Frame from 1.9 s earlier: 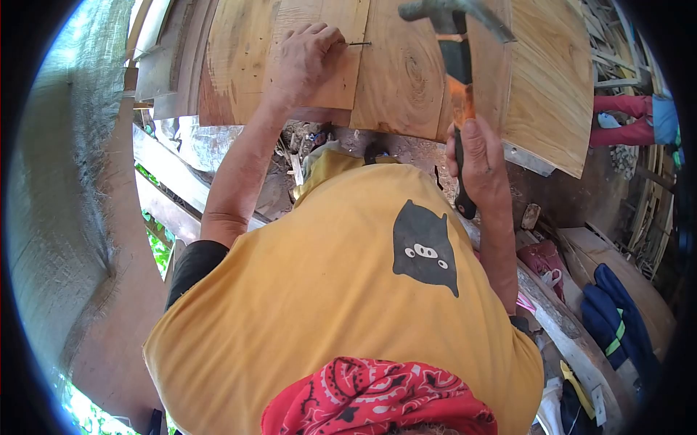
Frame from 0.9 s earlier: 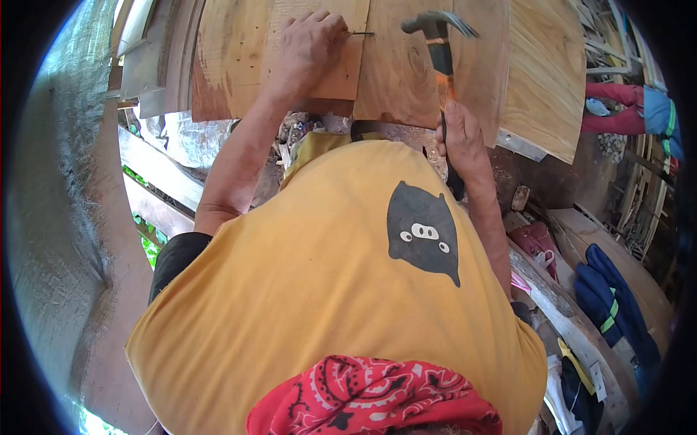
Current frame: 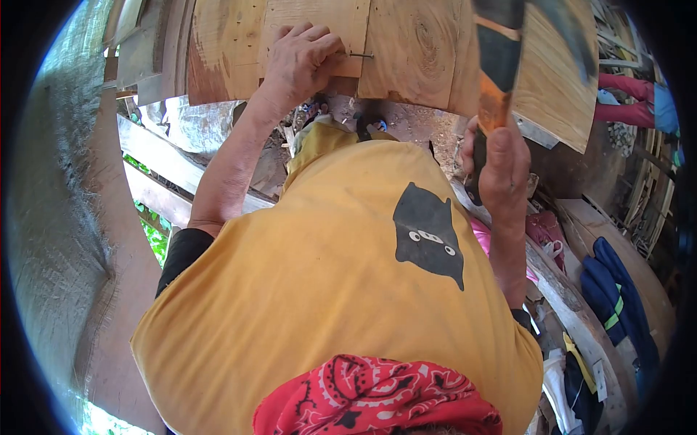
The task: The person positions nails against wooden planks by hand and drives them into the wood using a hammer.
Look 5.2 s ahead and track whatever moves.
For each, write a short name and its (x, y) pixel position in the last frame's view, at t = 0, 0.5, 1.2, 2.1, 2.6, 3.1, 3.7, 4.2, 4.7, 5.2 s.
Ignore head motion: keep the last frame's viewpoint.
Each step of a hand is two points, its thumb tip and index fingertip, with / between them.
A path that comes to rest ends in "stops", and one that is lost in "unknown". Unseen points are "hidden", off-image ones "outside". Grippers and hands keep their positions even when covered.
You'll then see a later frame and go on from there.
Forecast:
claw hammer with orange and black handle: (494, 103) (497, 103) (471, 112) (464, 113) (489, 138) (498, 136) (525, 158) (455, 127) (449, 132) (466, 125)
long metal nail: (359, 55) (359, 57) (358, 55) (359, 55) (389, 69) (398, 62) (396, 62) (396, 63) (394, 62) (392, 15)
left hand: (339, 55)/(336, 52) (339, 55)/(334, 51) (338, 55)/(336, 53) (337, 59)/(335, 55) (370, 68)/(367, 65) (379, 62)/(380, 57) (377, 61)/(378, 56) (376, 64)/(377, 57) (379, 67)/(379, 60) (371, 13)/(369, 7)
right hand: (499, 123)/(472, 128) (499, 124)/(469, 133) (475, 130)/(455, 140) (459, 130)/(449, 139) (492, 153)/(466, 163) (510, 160)/(474, 161) (519, 172)/(484, 157) (454, 141)/(451, 152) (458, 151)/(453, 163) (473, 139)/(453, 158)

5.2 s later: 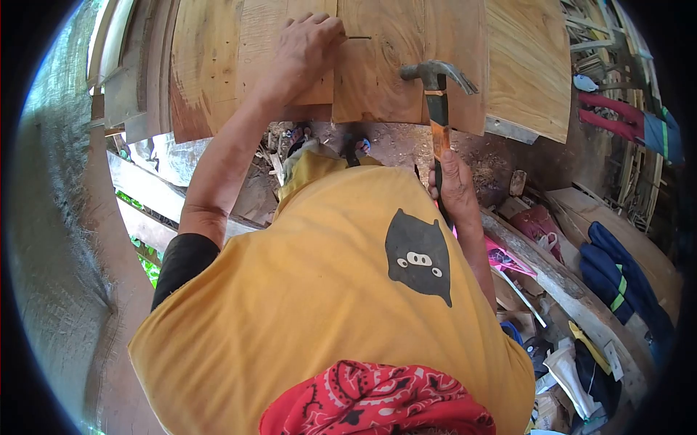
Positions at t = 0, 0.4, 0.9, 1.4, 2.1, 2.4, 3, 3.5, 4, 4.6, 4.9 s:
claw hammer with orange and black handle: (440, 136) (480, 88) (506, 59) (455, 129) (534, 92) (467, 89) (499, 119) (525, 102) (530, 86) (517, 131) (518, 124)
long metal nail: (357, 37) (365, 33) (365, 33) (374, 40) (408, 37) (407, 36) (420, 49) (426, 42) (425, 42) (439, 48) (454, 54)
left hand: (337, 38)/(335, 32) (352, 36)/(346, 30) (345, 36)/(341, 32) (359, 39)/(356, 36) (391, 34)/(386, 29) (392, 37)/(389, 32) (403, 51)/(400, 44) (410, 42)/(403, 38) (407, 42)/(402, 36) (425, 49)/(421, 44) (441, 57)/(437, 49)
right hand: (448, 149)/(432, 169) (491, 110)/(457, 123) (515, 79)/(473, 94) (456, 146)/(443, 162) (534, 109)/(501, 116) (476, 103)/(463, 122) (504, 132)/(479, 146) (535, 120)/(503, 131) (538, 103)/(507, 113) (521, 143)/(498, 153) (524, 139)/(501, 151)

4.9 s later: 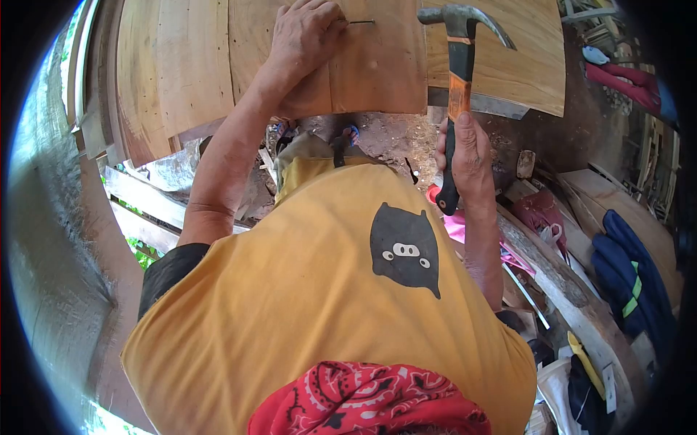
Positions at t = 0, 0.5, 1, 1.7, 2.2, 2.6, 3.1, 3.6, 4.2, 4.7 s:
claw hammer with orange and black handle: (460, 92) (427, 71) (423, 82) (452, 117) (518, 83) (474, 70) (482, 88) (496, 134) (467, 134) (467, 134)
long metal nail: (360, 22) (361, 22) (360, 23) (375, 19) (405, 19) (404, 19) (404, 19) (408, 73) stops
left hand: (344, 30)/(334, 23) (346, 32)/(336, 25) (345, 22)/(338, 19) (357, 20)/(350, 16) (388, 18)/(380, 15) (386, 20)/(381, 17) (387, 18)/(381, 14) (390, 73)/(387, 68) stops
right hand: (466, 111)/(443, 131) (430, 88)/(439, 103) (432, 105)/(429, 123) (457, 132)/(436, 150) (529, 106)/(501, 120) (484, 84)/(475, 106) (493, 108)/(473, 126) (504, 152)/(477, 164) (481, 151)/(471, 169) (480, 153)/(469, 167)

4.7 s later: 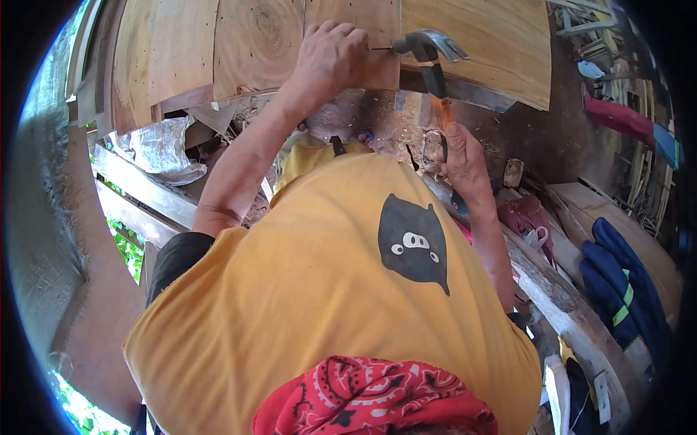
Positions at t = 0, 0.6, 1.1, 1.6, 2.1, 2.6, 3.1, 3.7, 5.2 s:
claw hammer with orange and black handle: (440, 109) (446, 91) (407, 98) (410, 96) (431, 93) (405, 54) (448, 33) (398, 89) (359, 74)
long metal nail: (380, 49) (339, 50) (333, 50) (335, 50) (300, 54) (294, 50) (295, 51) (293, 52) (269, 56)
left hand: (362, 50)/(361, 45) (320, 55)/(317, 52) (318, 55)/(316, 53) (317, 55)/(315, 51) (282, 61)/(279, 61) (280, 62)/(276, 59) (283, 66)/(279, 61) (276, 64)/(272, 59) (261, 69)/(252, 68)
right hand: (453, 126)/(443, 145) (456, 108)/(433, 128) (422, 113)/(423, 127) (420, 109)/(424, 124) (434, 109)/(424, 130) (419, 73)/(406, 100) (445, 64)/(416, 84) (406, 102)/(403, 126) (361, 87)/(379, 96)

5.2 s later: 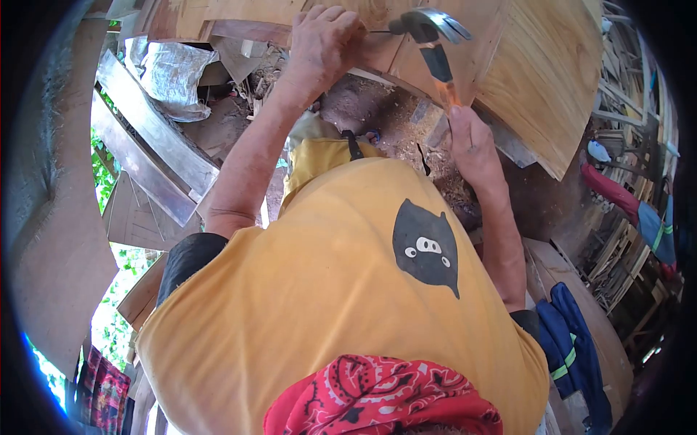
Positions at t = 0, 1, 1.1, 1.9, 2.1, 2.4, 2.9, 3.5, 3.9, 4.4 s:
claw hammer with orange and black handle: (448, 92) (465, 117) (475, 132) (479, 138) (480, 104) (469, 6) outside hidden outside outside
long metal nail: (378, 32) (383, 33) (426, 54) outside outside outside outside outside stops
left hand: (362, 39)/(355, 33) (363, 35)/(363, 30) (400, 60)/(403, 55) outside outside outside outside outside outside outside
right hand: (449, 107)/(451, 119) (462, 142)/(460, 149) (463, 160)/(464, 160) (478, 163)/(467, 167) (479, 126)/(463, 134) (472, 21)/(452, 37) outside unknown

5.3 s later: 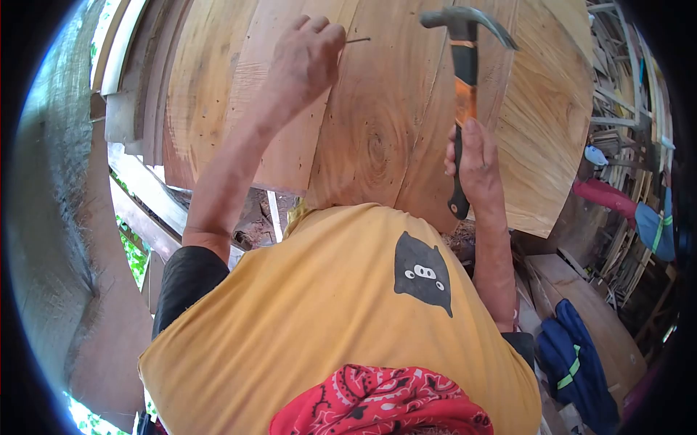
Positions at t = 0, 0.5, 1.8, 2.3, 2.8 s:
claw hammer with orange and black handle: (465, 100) (504, 110) (489, 145) (490, 129) (469, 129)
long metal nail: (357, 40) (382, 46) (421, 57) stops
left hand: (335, 41)/(337, 41) (358, 50)/(360, 47) (401, 55)/(399, 52) stops
right hand: (471, 118)/(453, 140) (510, 133)/(474, 143) (493, 166)/(465, 176) (478, 144)/(471, 153) (473, 144)/(459, 158)

